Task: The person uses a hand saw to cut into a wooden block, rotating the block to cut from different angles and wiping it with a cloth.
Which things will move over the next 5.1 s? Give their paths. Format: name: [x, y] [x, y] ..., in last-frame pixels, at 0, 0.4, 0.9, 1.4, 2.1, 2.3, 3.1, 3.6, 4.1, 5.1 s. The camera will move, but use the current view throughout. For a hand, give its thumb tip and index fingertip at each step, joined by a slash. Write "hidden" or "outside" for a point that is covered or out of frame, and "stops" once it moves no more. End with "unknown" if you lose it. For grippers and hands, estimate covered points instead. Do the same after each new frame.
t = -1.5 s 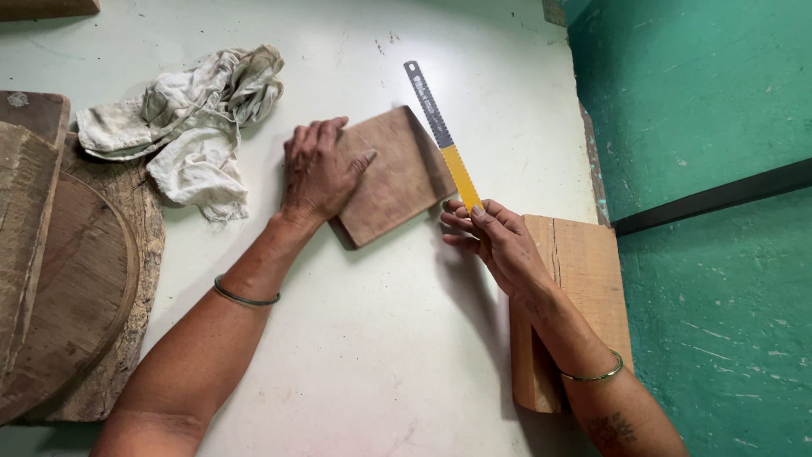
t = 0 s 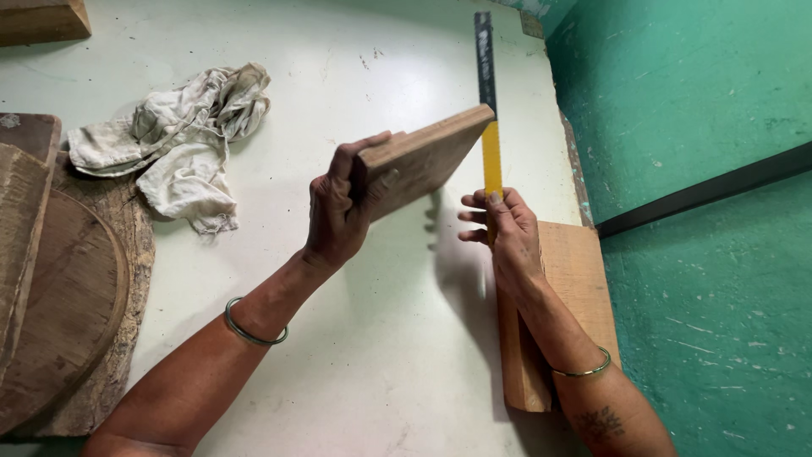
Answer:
square plywood block with one white face: [421, 160] [407, 148] [395, 144] [397, 141] [391, 140] [393, 144] [392, 143] [383, 160] [372, 149] [366, 141]
black and yellow hacksaw blade: [490, 123] [491, 109] [423, 148] [427, 146] [497, 120] [480, 128] [474, 134] [454, 140] [400, 173] [438, 142]
left hand: [389, 174]/[382, 140] [383, 178]/[375, 151] [378, 167]/[331, 144] [378, 162]/[327, 139] [367, 158]/[321, 133] [363, 159]/[323, 130] [358, 170]/[333, 124] [342, 156]/[302, 131] [316, 141]/[314, 153] [336, 152]/[311, 139]
right hand: [495, 194]/[478, 197] [502, 196]/[481, 194] [483, 206]/[477, 206] [485, 210]/[478, 213] [523, 189]/[513, 193] [511, 194]/[501, 196] [507, 197]/[496, 199] [494, 202]/[483, 207] [462, 222]/[453, 230] [474, 204]/[465, 207]

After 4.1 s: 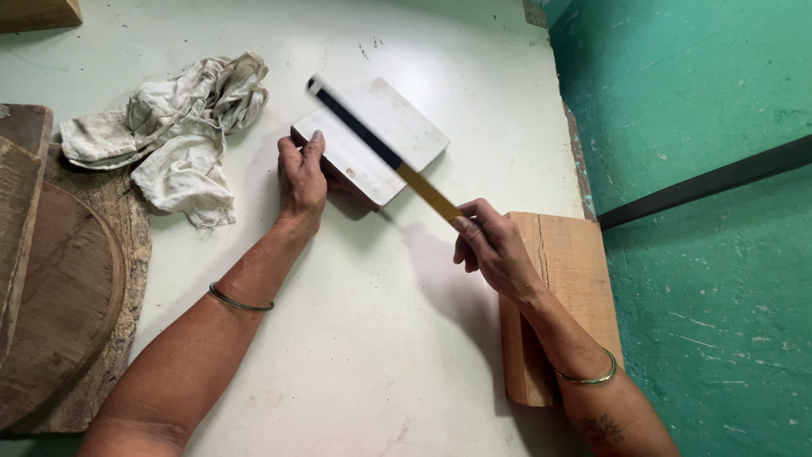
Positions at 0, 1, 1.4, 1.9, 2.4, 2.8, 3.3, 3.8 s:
square plywood block with one white face: [372, 142] [366, 135] [384, 115] [386, 106] [381, 108] [392, 128] [381, 143] [440, 296]
black and yellow hacksaw blade: [401, 168] [439, 136] [468, 109] [483, 108] [478, 110] [500, 113] [550, 101] [567, 296]
left hand: [315, 134]/[313, 146] [336, 145]/[310, 132] [348, 146]/[338, 126] [347, 142]/[338, 125] [343, 137]/[318, 119] [345, 153]/[336, 131] [373, 162]/[343, 140] [443, 295]/[394, 265]
right hand: [463, 217]/[454, 226] [475, 199]/[466, 202] [495, 195]/[482, 192] [507, 186]/[492, 190] [503, 188]/[489, 191] [521, 178]/[506, 185] [558, 176]/[539, 176] outside/[588, 415]

